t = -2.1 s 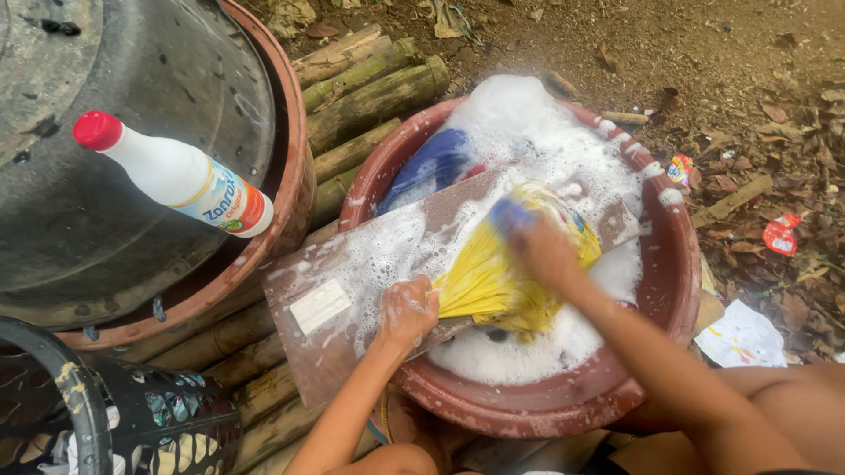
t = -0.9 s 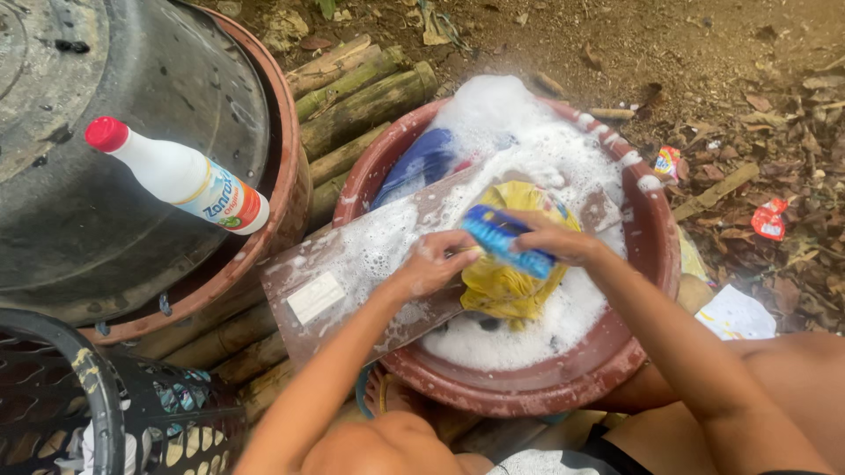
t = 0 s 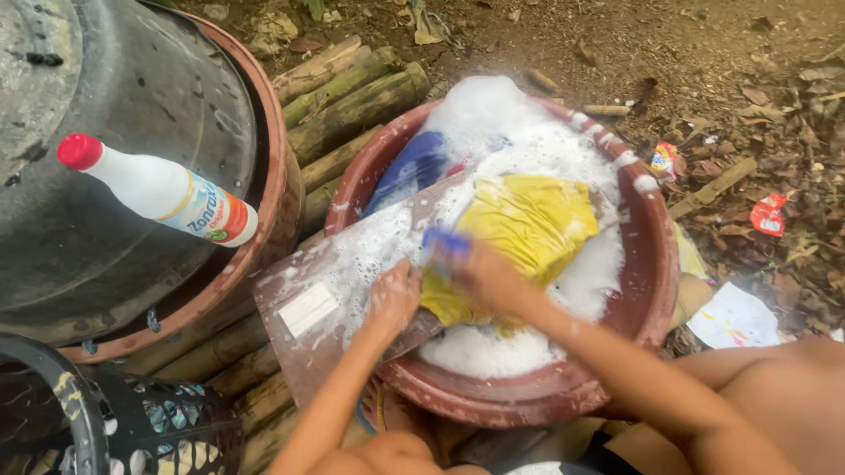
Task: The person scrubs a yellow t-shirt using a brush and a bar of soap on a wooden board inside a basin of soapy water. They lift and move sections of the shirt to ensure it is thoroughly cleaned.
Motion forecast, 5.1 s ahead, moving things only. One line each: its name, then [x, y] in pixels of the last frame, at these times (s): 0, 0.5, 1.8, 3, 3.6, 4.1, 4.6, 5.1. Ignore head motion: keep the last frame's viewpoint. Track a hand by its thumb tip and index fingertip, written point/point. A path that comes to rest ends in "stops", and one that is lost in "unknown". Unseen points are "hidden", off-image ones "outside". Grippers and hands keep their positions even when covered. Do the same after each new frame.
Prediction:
yellow t-shirt: [522, 231] [509, 238] [475, 271] [654, 270] [487, 266] [484, 260] [502, 246] [525, 246]
blue scrub brush: [448, 248] [443, 264] [478, 221] [803, 168] [503, 187] [515, 185] [429, 293] [469, 243]
left hand: [418, 273]/[409, 276] [412, 291]/[404, 292] [411, 294]/[403, 294] [571, 335]/[551, 335] [403, 299]/[397, 300] [410, 299]/[401, 296] [418, 307]/[398, 290] [419, 299]/[411, 299]
right hand: [460, 282]/[440, 253] [446, 293]/[434, 273] [479, 244]/[482, 235] [800, 199]/[806, 149] [496, 201]/[496, 191] [497, 217]/[494, 198] [445, 300]/[422, 281] [463, 268]/[454, 248]

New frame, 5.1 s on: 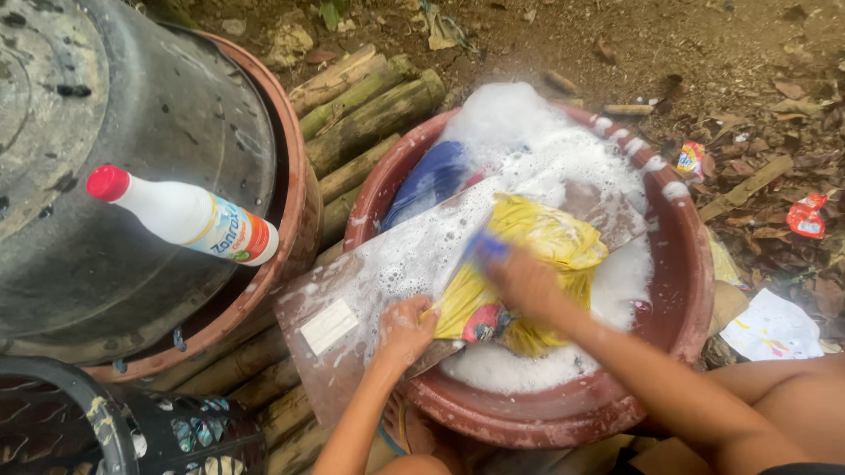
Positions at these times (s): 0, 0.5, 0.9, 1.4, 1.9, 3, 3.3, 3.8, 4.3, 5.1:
yellow t-shirt: [544, 251] [522, 259] [546, 269] [586, 270] [696, 281] [502, 265] [509, 243] [495, 267] [497, 266] [499, 283]
blue scrub brush: [486, 251] [586, 233] [624, 217] [694, 241] outside [545, 173] [461, 238] [520, 176] [563, 194] [507, 213]
left hand: [438, 310]/[430, 310] [473, 253]/[463, 255] [507, 228]/[498, 225] [535, 229]/[551, 230] [644, 365]/[623, 280] [458, 315]/[432, 291] [451, 319]/[420, 284] [453, 322]/[417, 287] [451, 320]/[414, 285] [454, 282]/[452, 276]
right hand: [481, 276]/[471, 256] [584, 224]/[582, 231] [618, 212]/[609, 209] [720, 245]/[691, 214] outside [524, 201]/[523, 181] [473, 261]/[462, 243] [509, 197]/[511, 179] [546, 215]/[551, 196] [502, 234]/[516, 219]

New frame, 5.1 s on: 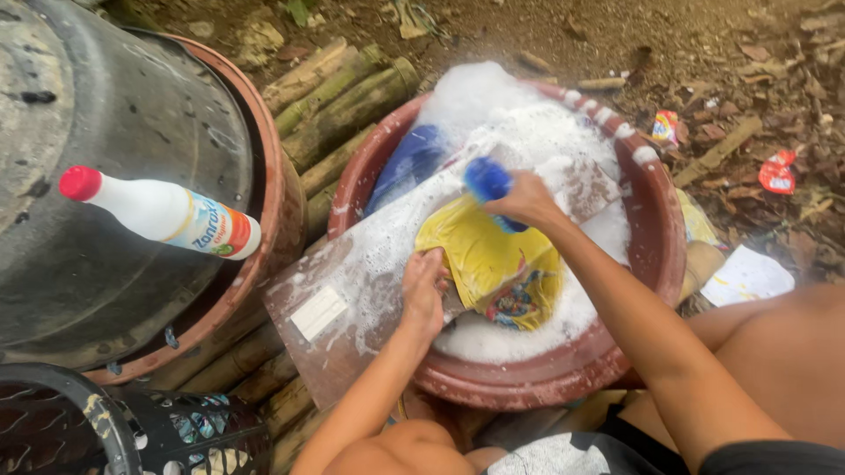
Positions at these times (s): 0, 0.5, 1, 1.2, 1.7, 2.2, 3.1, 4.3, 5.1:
yellow t-shirt: [486, 257] [522, 264] [523, 252] [501, 176] [413, 127] [448, 191] [432, 193] [429, 189] [436, 203]
blue scrub brush: [492, 189] [571, 277] [624, 235] [608, 85] [497, 47] [573, 203] [510, 224] [472, 210] [488, 179]
left hand: [441, 258]/[439, 252] [499, 256]/[483, 250] [469, 220]/[467, 222] [382, 137]/[398, 133] [340, 145]/[348, 144] [443, 279]/[423, 261] [449, 304]/[435, 305] [429, 305]/[416, 316] [428, 298]/[424, 304]
right hand: [488, 209]/[502, 194] [563, 272]/[560, 270] [600, 242]/[606, 219] [568, 122]/[585, 77] [478, 72]/[486, 37] [560, 215]/[577, 196] [499, 246]/[502, 216] [474, 234]/[468, 208] [483, 182]/[493, 139]

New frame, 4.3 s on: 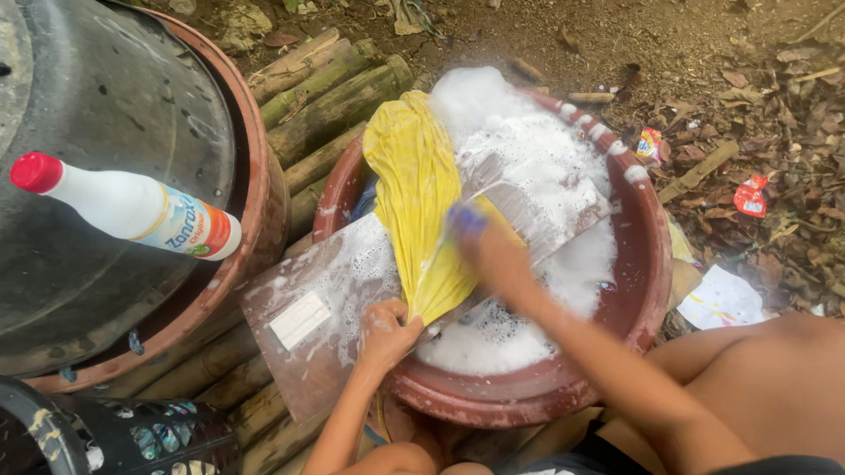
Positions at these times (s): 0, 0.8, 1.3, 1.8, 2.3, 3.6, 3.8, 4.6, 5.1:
yellow t-shirt: [422, 198] [430, 212] [400, 224] [375, 242] [411, 148] [469, 220] [482, 216] [477, 223] [492, 224]
blue scrub brush: [466, 222] [482, 190] [470, 227] [433, 153] hidden [550, 160] [410, 291] [563, 140] [560, 135]
left hand: [417, 317]/[403, 328] [418, 311]/[413, 317] [385, 287]/[395, 268] [324, 261]/[347, 239] [276, 225]/[303, 169] [395, 312]/[373, 302] [397, 312]/[375, 303] [401, 304]/[379, 286] [404, 278]/[417, 271]
right hand: [467, 246]/[462, 219] [478, 193]/[489, 150] [467, 230]/[458, 218] [433, 156]/[437, 150] unknown

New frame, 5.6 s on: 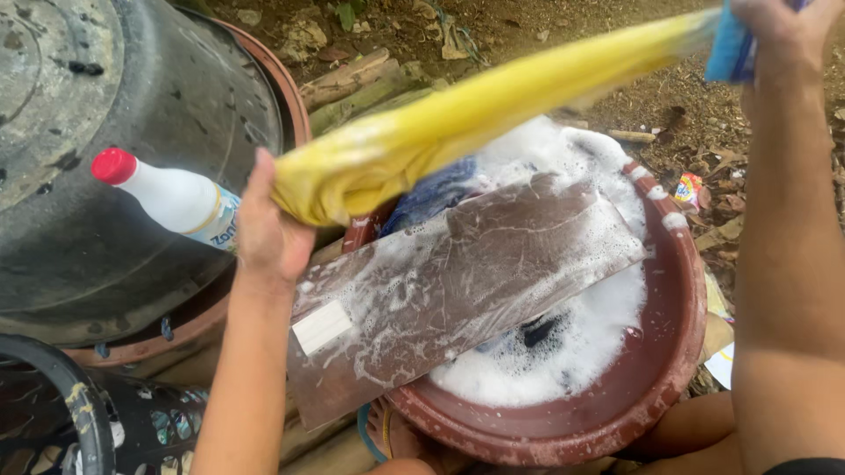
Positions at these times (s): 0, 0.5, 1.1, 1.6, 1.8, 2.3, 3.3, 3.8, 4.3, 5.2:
yellow t-shirt: [475, 116] [500, 230] [478, 243] [499, 234] [461, 203] [489, 211] [474, 231] stops
blue scrub brush: [739, 40] [414, 299] [511, 248] [603, 215] [670, 140] [654, 152] [575, 185] [548, 206] [514, 233] [520, 175]
left hand: [268, 161]/[317, 151] [398, 319]/[395, 318] [381, 323]/[381, 321] [432, 287]/[450, 282] [352, 203]/[369, 183] [389, 290]/[392, 279] [394, 327]/[385, 321] [396, 329]/[388, 326] stops
right hand: [726, 30]/[753, 11] [442, 306]/[429, 275] [515, 275]/[511, 255] [594, 219]/[620, 218] [658, 145]/[668, 142] [633, 164]/[654, 146] [538, 206]/[543, 195] [522, 237]/[525, 221] [505, 249]/[516, 244] [494, 207]/[492, 193]

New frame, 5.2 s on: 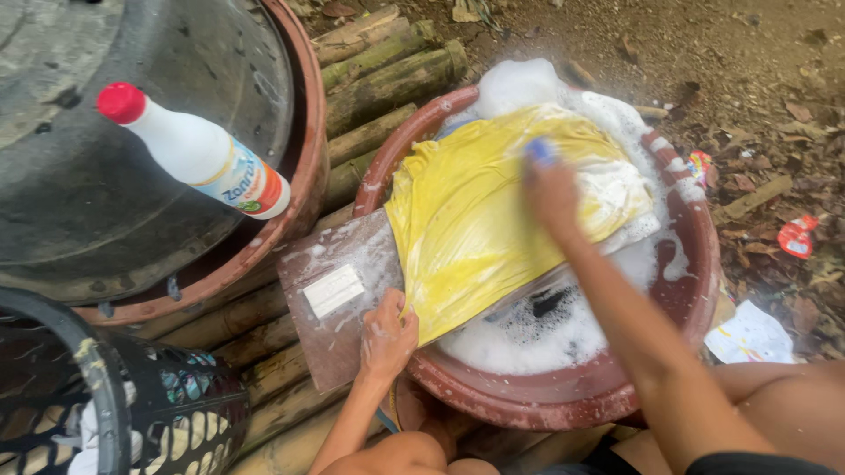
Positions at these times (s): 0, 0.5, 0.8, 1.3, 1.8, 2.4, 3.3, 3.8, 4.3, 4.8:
yellow t-shirt: [488, 214] [501, 216] [498, 211] [505, 235] [508, 237] [479, 258] [502, 236] [511, 236] [503, 249] [515, 235]
blue scrub brush: [541, 154] [621, 161] [583, 151] [637, 169] [623, 168] [483, 188] [594, 150] [599, 179] [435, 177] [582, 172]
left hand: [406, 310]/[399, 304] [409, 310]/[409, 304] [421, 274]/[434, 270] [416, 304]/[413, 311] [401, 311]/[394, 324] [399, 316]/[391, 329] [401, 318]/[396, 322] [428, 273]/[442, 272] [433, 272]/[438, 268] [459, 267]/[451, 231]
right hand: [512, 186]/[511, 172] [611, 153]/[626, 130] [577, 160]/[591, 159] [608, 195]/[642, 164] [584, 183]/[585, 164] [484, 212]/[479, 195] [574, 172]/[577, 146] [589, 198]/[607, 179] [433, 197]/[449, 181] [568, 188]/[586, 170]

